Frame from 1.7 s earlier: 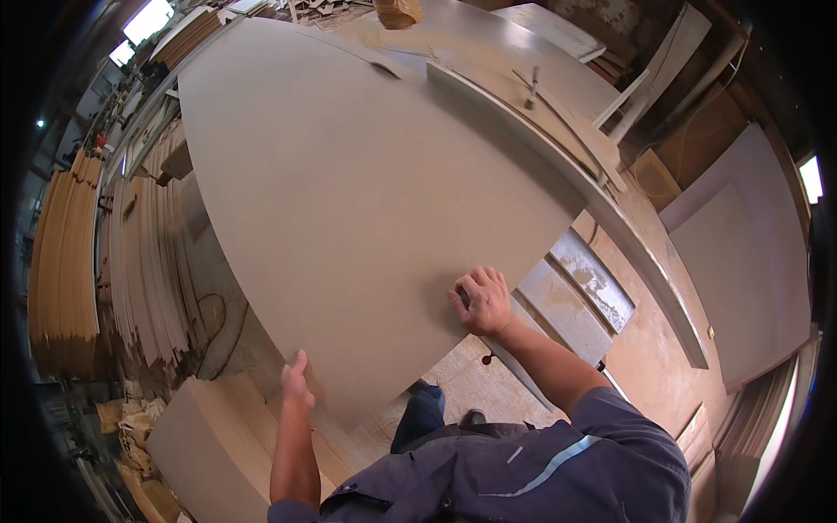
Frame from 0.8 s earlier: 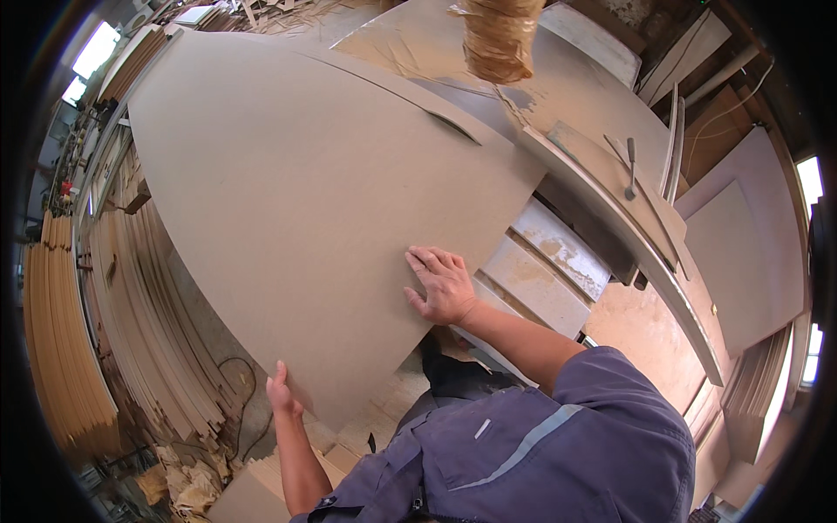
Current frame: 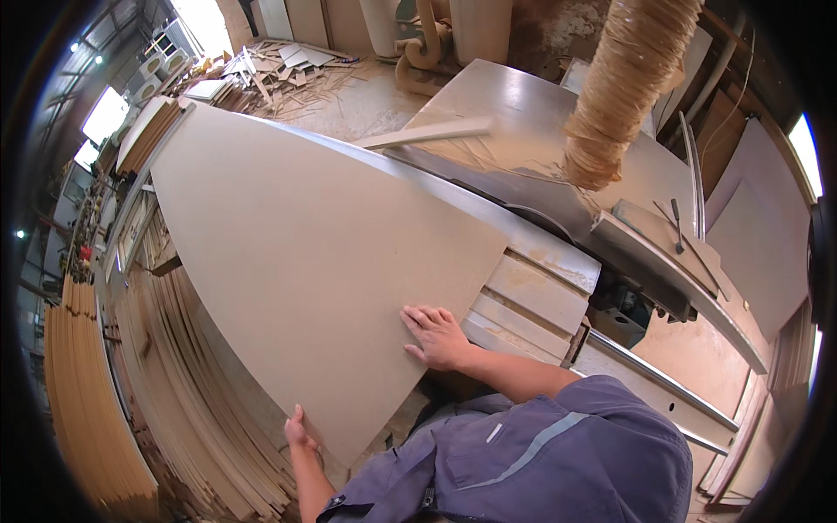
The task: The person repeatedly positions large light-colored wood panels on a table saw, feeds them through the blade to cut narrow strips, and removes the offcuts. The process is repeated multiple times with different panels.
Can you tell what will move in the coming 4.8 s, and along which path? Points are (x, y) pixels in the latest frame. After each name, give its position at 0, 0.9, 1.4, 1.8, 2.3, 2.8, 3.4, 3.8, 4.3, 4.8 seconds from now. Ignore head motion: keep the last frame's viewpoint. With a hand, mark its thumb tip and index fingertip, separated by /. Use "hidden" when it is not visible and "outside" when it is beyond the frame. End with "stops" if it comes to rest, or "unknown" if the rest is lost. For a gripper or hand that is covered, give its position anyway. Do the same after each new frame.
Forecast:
large light-colored wood panel: (307, 235) (288, 219) (263, 213) (249, 208) (248, 209) (236, 202) stops
long narrow wood strip: (373, 143) (336, 119) (328, 127) (323, 130) (315, 126) (285, 77) (334, 137) (329, 140) (206, 166) (141, 426)
sliding saw table with metal frame and crosscut fence: (135, 222) (146, 179) (132, 192) (125, 190) (128, 216) stops
left hand: (297, 404)/(302, 402) (264, 373)/(271, 379) (266, 373)/(267, 388) (261, 373)/(264, 384) (261, 378)/(263, 387) (271, 172)/(283, 178) (367, 135)/(366, 136) (353, 141)/(353, 142) (186, 189)/(173, 180) (193, 484)/(167, 480)
right hand: (408, 347)/(406, 312) (431, 152)/(438, 143) (432, 151)/(436, 151) (427, 146)/(431, 147) (406, 138)/(404, 121) (385, 3)/(398, 22) (415, 187)/(418, 158) (396, 259)/(410, 219) (299, 354)/(283, 301) (167, 458)/(163, 433)

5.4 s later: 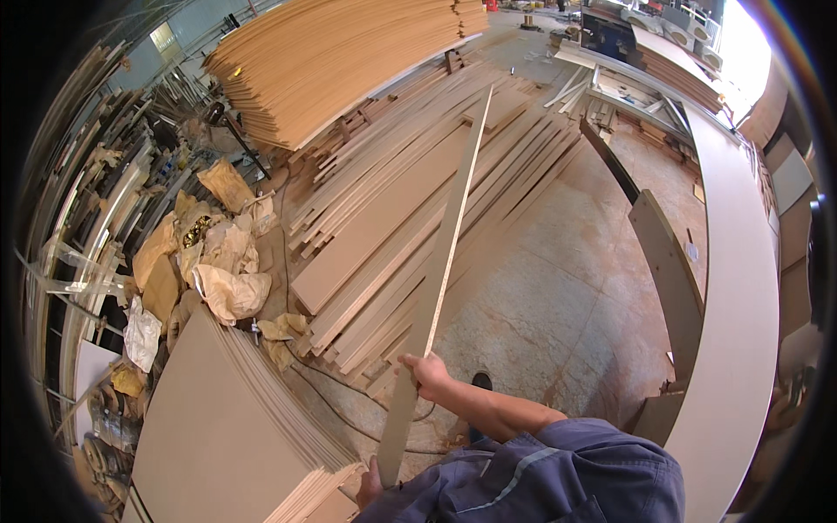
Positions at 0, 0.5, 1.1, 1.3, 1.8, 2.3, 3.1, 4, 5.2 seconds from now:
large light-colored wood panel: (739, 275) (739, 275) (739, 275) (739, 275) (739, 275) (739, 275) (732, 244) (732, 264) (721, 316)
long narrow wood strip: (438, 268) (424, 203) (368, 114) (392, 105) hidden hidden hidden hidden hidden
sliding saw table with metal frame and crosscut fence: (634, 98) (634, 98) (634, 98) (634, 98) (634, 98) (634, 98) (634, 98) (659, 109) (666, 142)
left hand: (400, 486)/(369, 456) (369, 392)/(336, 380) (292, 181)/(284, 172) (310, 158)/(305, 151) (465, 254)/(461, 253) (555, 194)/(551, 196) (703, 186)/(697, 192) (656, 126)/(655, 120) (669, 163)/(668, 158)
right hand: (404, 353)/(403, 353) (406, 230)/(402, 235) (495, 207)/(502, 210) (545, 236)/(554, 239) (570, 282)/(574, 288) (644, 236)/(640, 245) (699, 300)/(695, 298) (695, 248)/(691, 247) (695, 262)/(690, 261)

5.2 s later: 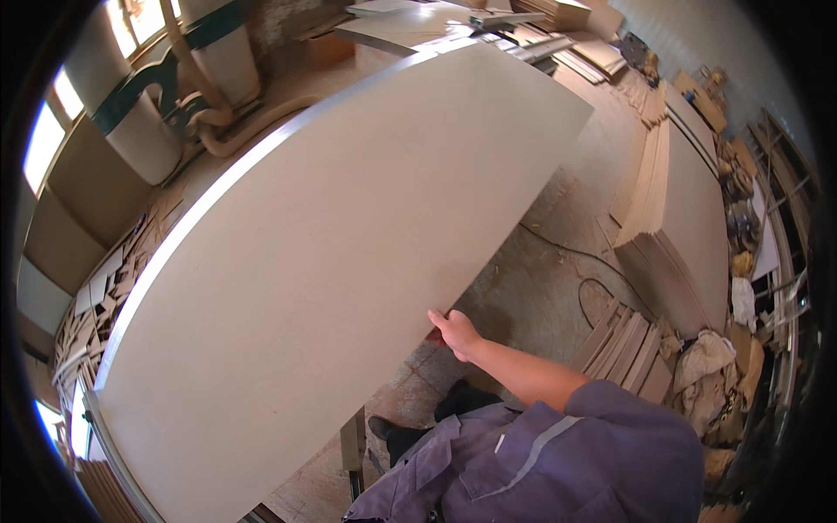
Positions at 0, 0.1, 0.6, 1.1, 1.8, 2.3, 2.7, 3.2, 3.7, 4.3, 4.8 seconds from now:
large light-colored wood panel: (347, 242) (367, 228) (408, 182) (464, 138) (527, 93) (550, 76) (565, 72) (578, 69) (603, 61) (574, 81) (576, 74)
sliding saw table with metal frame and crosscut fence: (255, 515) (262, 511) (298, 477) (378, 405) (539, 255) (588, 171) (611, 146) (619, 130) (635, 120) stops
left hand: (271, 488)/(263, 494) (277, 483)/(268, 488) (336, 458)/(326, 464) (421, 398)/(411, 408) (538, 246)/(525, 260) (581, 180)/(570, 181) (595, 154)/(591, 155) (606, 142)/(605, 142) (621, 133)/(619, 132) stops
right hand: (429, 310)/(425, 319) (450, 305)/(446, 315) (550, 267)/(545, 275) (607, 239)/(607, 246) (640, 150)/(640, 154) (632, 127)/(632, 131) (628, 102)/(628, 105) (621, 86)/(620, 90) stops

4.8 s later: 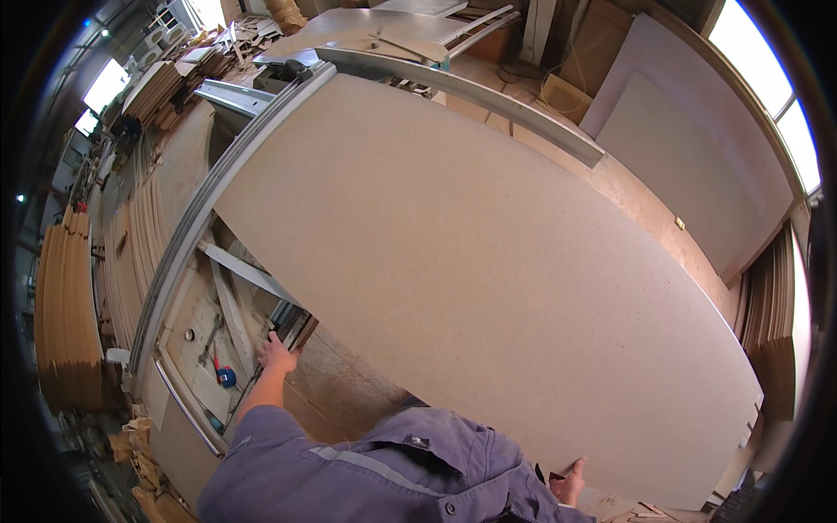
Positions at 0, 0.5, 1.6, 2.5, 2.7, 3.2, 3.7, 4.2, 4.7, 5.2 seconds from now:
large light-colored wood panel: (471, 255) (485, 243) (501, 251) (544, 266) (550, 263) (549, 270) (567, 281) (583, 296) (615, 339) (685, 389)
sliding saw table with metal frame and crosscut fence: (229, 307) (225, 309) (205, 317) (205, 317) (205, 317) (210, 327) (210, 333) (211, 336) (210, 367) outside
left hand: (299, 352)/(271, 332) (295, 359)/(266, 340) (325, 340)/(301, 333) (405, 331)/(414, 331) (397, 325)/(394, 333) (408, 338)/(397, 358) (394, 332)/(386, 348) (378, 321)/(372, 342) (432, 381)/(412, 387) (602, 479)/(589, 471)
right hand: (586, 458)/(574, 455) (601, 451)/(589, 447) (616, 447)/(602, 443) (619, 462)/(603, 459) (666, 480)/(658, 467) (668, 480)/(654, 475) (664, 480)/(650, 476) (656, 484)/(641, 481) (641, 495)/(622, 496) (711, 479)/(707, 474)

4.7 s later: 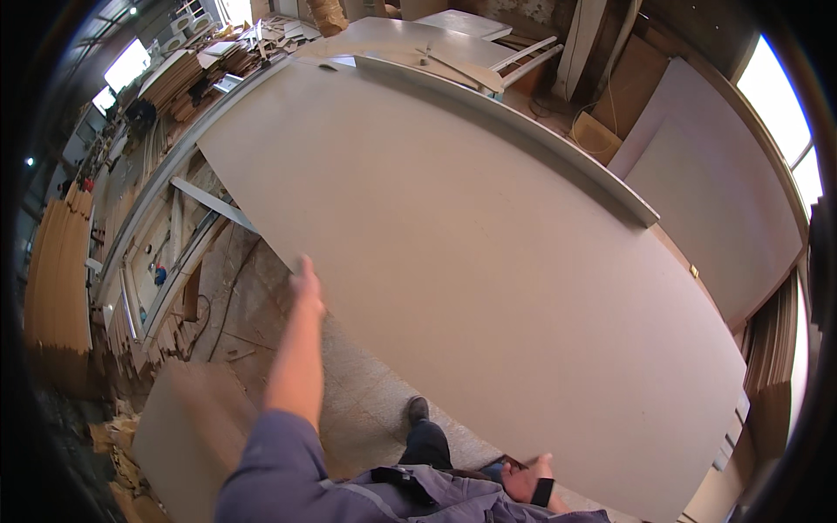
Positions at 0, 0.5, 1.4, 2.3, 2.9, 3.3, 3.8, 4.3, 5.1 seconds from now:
large light-colored wood panel: (471, 242) (571, 309) (630, 366) (692, 423) (692, 411) (695, 415) (673, 395) (635, 341) (539, 287)
sliding saw table with metal frame and crosscut fence: (177, 235) (168, 303) (284, 418) hidden outside outside outside (246, 367) (127, 227)
left hand: (304, 255)/(304, 275) (468, 401)/(463, 395) (460, 395)/(445, 389) (637, 514)/(622, 509) (629, 521)/(610, 516) outside/(618, 517) outside/(594, 511) (564, 495)/(566, 478) (473, 475)/(475, 462)
right hand: (540, 451)/(520, 450) (653, 462)/(647, 455) (692, 487)/(680, 486) (718, 466)/(720, 458) (722, 453)/(728, 439) (725, 454)/(731, 441) (714, 448)/(720, 433) (700, 415)/(704, 395) (654, 406)/(657, 380)

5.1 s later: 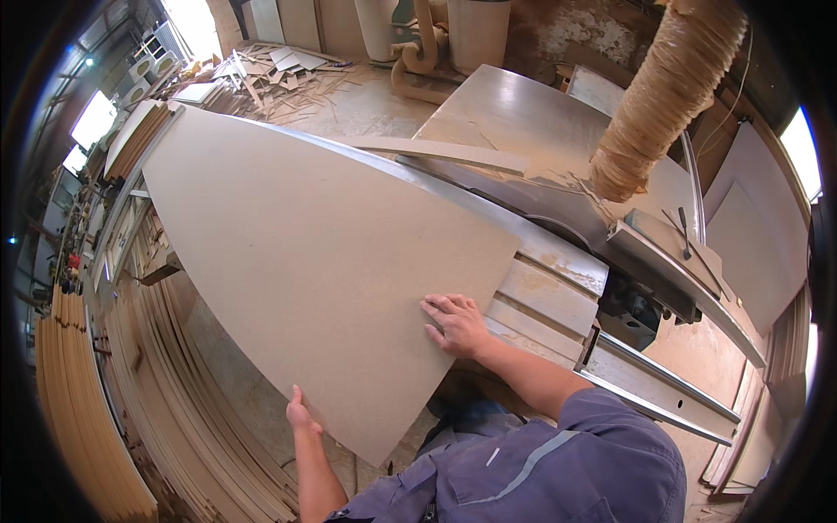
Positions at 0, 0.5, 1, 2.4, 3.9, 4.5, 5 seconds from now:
large light-colored wood panel: (307, 242) (286, 230) (290, 219) (255, 213) (315, 196) stops
long narrow wood strip: (373, 143) (373, 143) (360, 138) (361, 140) (256, 80) (196, 93) (186, 125)
sliding saw table with metal frame and crosscut fence: (124, 235) (131, 202) (127, 196) (120, 197) (118, 224) stops
left hand: (295, 386)/(308, 383) (276, 374)/(286, 375) (272, 369)/(280, 375) (276, 372)/(280, 384) (269, 353)/(273, 368) (233, 104)/(263, 114) (254, 102)/(263, 101)
right hand: (432, 330)/(427, 304) (407, 264)/(408, 263) (467, 156)/(470, 158) (454, 143)/(442, 130) outside unknown

